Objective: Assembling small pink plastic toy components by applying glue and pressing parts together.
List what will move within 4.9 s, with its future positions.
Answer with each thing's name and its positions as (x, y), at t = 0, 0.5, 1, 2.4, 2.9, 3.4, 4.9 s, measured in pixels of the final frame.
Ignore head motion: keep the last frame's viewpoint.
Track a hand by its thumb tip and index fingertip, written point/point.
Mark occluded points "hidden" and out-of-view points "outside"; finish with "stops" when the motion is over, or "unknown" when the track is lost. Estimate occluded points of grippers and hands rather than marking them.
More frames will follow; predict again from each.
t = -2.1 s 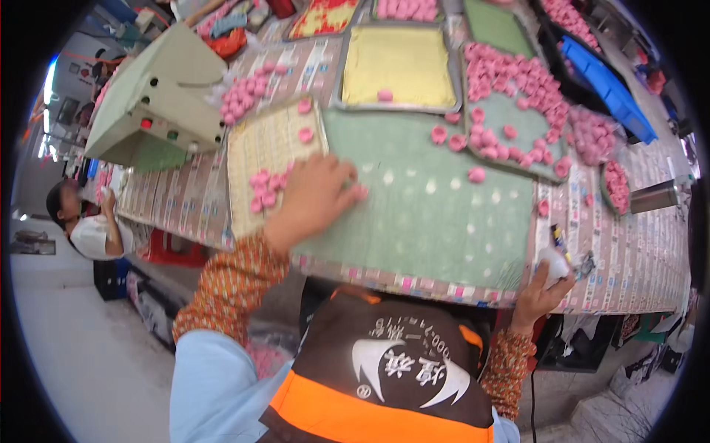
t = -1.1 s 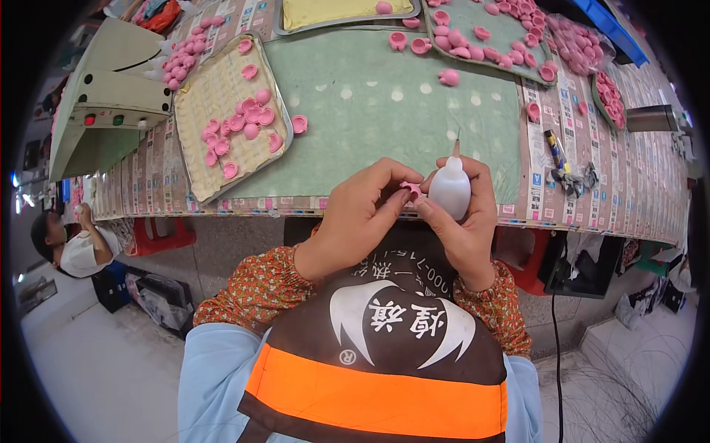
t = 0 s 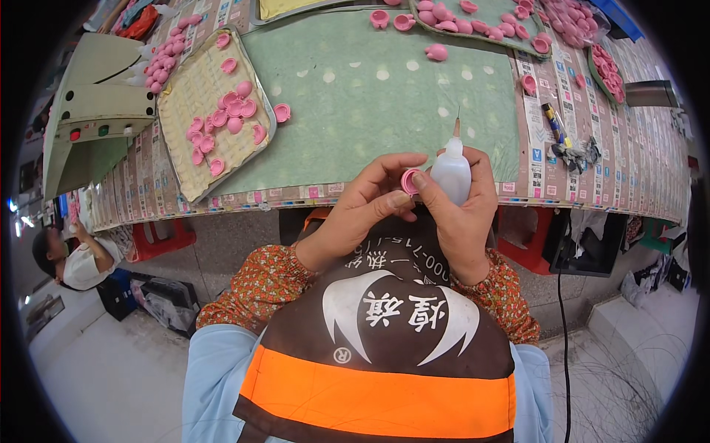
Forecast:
white squeeze glue bottle: (450, 175) (471, 177) (482, 222) (461, 227) (459, 234) (452, 237) (542, 172)
pink plastic half shell with inner rim: (412, 182) (393, 173) (391, 175) (401, 190) stops
left hand: (403, 190)/(422, 165) (377, 174)/(407, 159) (372, 172)/(404, 158) (389, 192)/(413, 173) (387, 188)/(404, 165) (389, 192)/(402, 164) (387, 188)/(409, 169)
right hand: (419, 175)/(447, 153) (461, 181)/(475, 150) (464, 235)/(491, 193) (446, 223)/(460, 203) (444, 232)/(458, 211) (437, 237)/(451, 215) (536, 171)/(553, 156)

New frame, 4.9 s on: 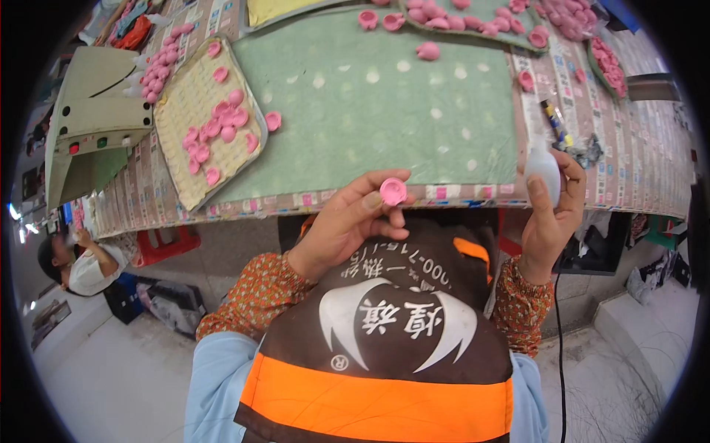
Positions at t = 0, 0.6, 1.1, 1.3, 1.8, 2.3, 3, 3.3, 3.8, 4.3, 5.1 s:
white squeeze glue bottle: (541, 174) (549, 140) (570, 124) stops
pink plastic half shell with inner rim: (393, 192) (392, 191) (385, 187) (382, 190) (384, 182) (373, 195) (385, 192) (396, 198) (396, 204) stops
pink plastic domed half shell: (526, 81) (526, 81) (526, 81) (526, 81) hidden hidden (441, 168) (403, 201) (394, 207) stops
left hand: (380, 194)/(403, 173) (380, 195)/(400, 174) (373, 191)/(393, 171) (370, 193)/(387, 173) (372, 184)/(390, 163) (364, 202)/(381, 177) (375, 203)/(387, 175) (391, 208)/(398, 177) (390, 219)/(392, 187) (393, 229)/(392, 197) (401, 228)/(401, 194)
right hand: (536, 173)/(554, 156) (541, 138)/(560, 132) (570, 124)/(593, 121) (550, 122)/(565, 110) (515, 78)/(520, 68) (472, 138)/(482, 125) (445, 178)/(450, 159) (409, 217)/(418, 189) (403, 223)/(411, 193) (407, 231)/(410, 201) (410, 218)/(416, 196)

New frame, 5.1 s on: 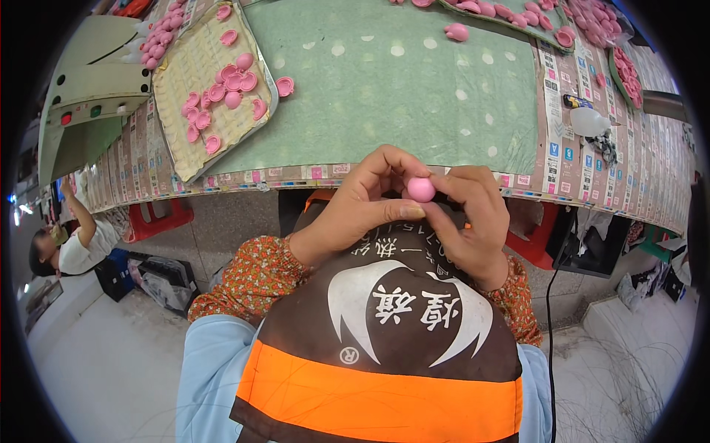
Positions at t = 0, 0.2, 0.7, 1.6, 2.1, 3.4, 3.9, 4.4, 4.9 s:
pink plastic half shell with inner rim: (418, 188) (418, 189) (415, 193) (416, 201) (416, 206) (413, 189) (414, 185) (419, 174) outside
pink plastic domed half shell: (423, 190) (423, 191) (420, 196) (420, 203) (420, 207) (417, 190) (418, 186) (421, 175) outside
left hand: (420, 209)/(420, 173) (416, 205)/(419, 172) (412, 210)/(412, 175) (413, 214)/(410, 181) (414, 215)/(409, 186) (411, 198)/(409, 171) (419, 203)/(409, 169) (423, 188)/(419, 162) outside
right hand: (428, 200)/(439, 177) (424, 203)/(439, 174) (420, 208)/(430, 177) (421, 212)/(427, 184) (420, 216)/(425, 200) (418, 200)/(426, 168) (425, 199)/(428, 170) (428, 189)/(434, 163) (545, 168)/(553, 153)

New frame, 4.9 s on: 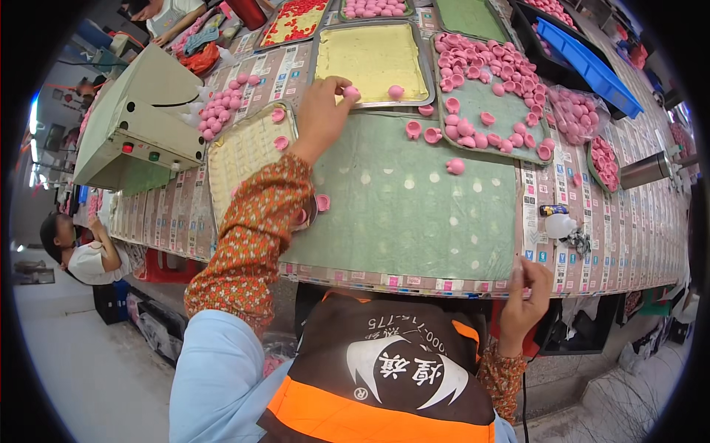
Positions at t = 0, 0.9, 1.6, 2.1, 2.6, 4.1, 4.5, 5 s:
white squeeze glue bottle: (560, 226) (557, 224) (562, 231) (560, 228) (556, 224) (490, 253) (470, 267) (441, 281)
pink plastic half shell with inner rim: hidden hidden hidden hidden hidden hidden (284, 189) (344, 228)
left hand: (354, 96)/(348, 88) (475, 147)/(473, 108) (485, 96)/(480, 63) (486, 118)/(482, 112) (471, 145)/(473, 140) (288, 194)/(295, 189) (287, 192)/(287, 176) (350, 230)/(357, 220)
right hand: (519, 272)/(526, 259) (550, 222)/(564, 217) (556, 231)/(566, 226) (555, 223)/(564, 220) (552, 219)/(560, 215) (489, 250)/(501, 235) (468, 265)/(480, 248) (426, 283)/(445, 255)

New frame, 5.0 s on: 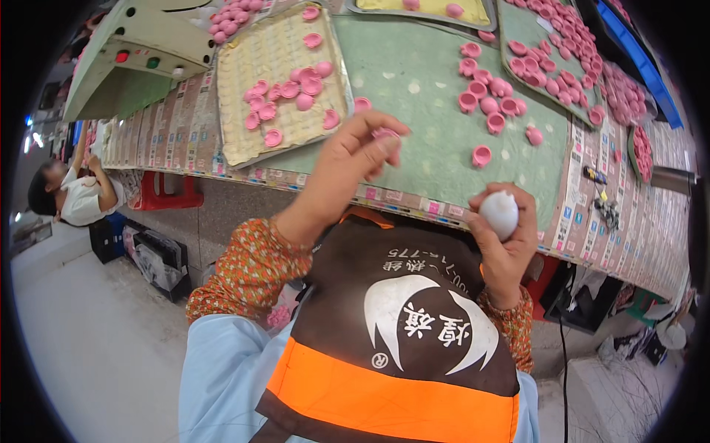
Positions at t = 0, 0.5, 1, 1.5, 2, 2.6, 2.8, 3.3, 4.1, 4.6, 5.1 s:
white squeeze glue bottle: (499, 214) (488, 209) (470, 222) (501, 235) (491, 266) (484, 269) (482, 270) (486, 265) (488, 269) (480, 269) (488, 270)
pink plastic half shell with inner rim: (385, 137) (455, 217) (441, 234) (427, 208) (431, 212) (436, 218) (436, 219) (438, 224) (431, 211) stops
left hand: (393, 140)/(400, 130) (442, 203)/(458, 199) (434, 220)/(445, 215) (412, 194)/(442, 199) (420, 208)/(441, 196) (429, 219)/(448, 204) (430, 221)/(449, 206) (432, 227)/(451, 210) (425, 212)/(438, 194) stops
right hand: (471, 215)/(497, 186) (462, 211)/(480, 189) (452, 226)/(469, 199) (486, 243)/(503, 214) (467, 275)/(490, 248) (461, 275)/(482, 251) (459, 273)/(477, 250) (465, 267)/(483, 244) (466, 270)/(485, 248) (458, 270)/(475, 250) (466, 270)/(483, 248)

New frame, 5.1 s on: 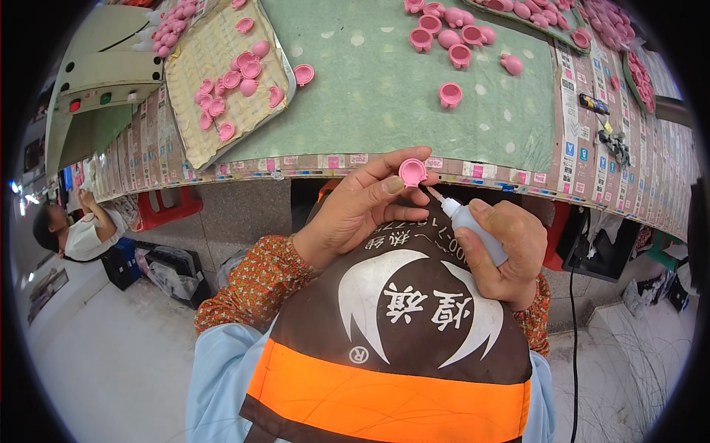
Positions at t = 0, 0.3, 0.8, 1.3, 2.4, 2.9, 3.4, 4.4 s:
white squeeze glue bottle: (478, 233) (475, 232) (579, 152) (586, 136) stops
pink plastic half shell with inner rim: (412, 172) (414, 175) (415, 172) (407, 165) (406, 162) (416, 173) (418, 181) (421, 183)
pink plastic domed half shell: (450, 94) (450, 94) (450, 94) (450, 94) (476, 112) (432, 176) (424, 185) (425, 185)
left hand: (400, 175)/(421, 152) (404, 177)/(423, 153) (397, 169)/(424, 152) (387, 161)/(415, 145) (389, 164)/(414, 141) (408, 178)/(418, 149) (410, 193)/(417, 163) (422, 196)/(427, 167)
right hand: (457, 232)/(472, 205) (455, 231)/(470, 207) (569, 153)/(586, 140) (602, 155)/(626, 160) (482, 126)/(485, 101) (434, 195)/(444, 164) (422, 206)/(435, 175) (422, 204)/(435, 175)

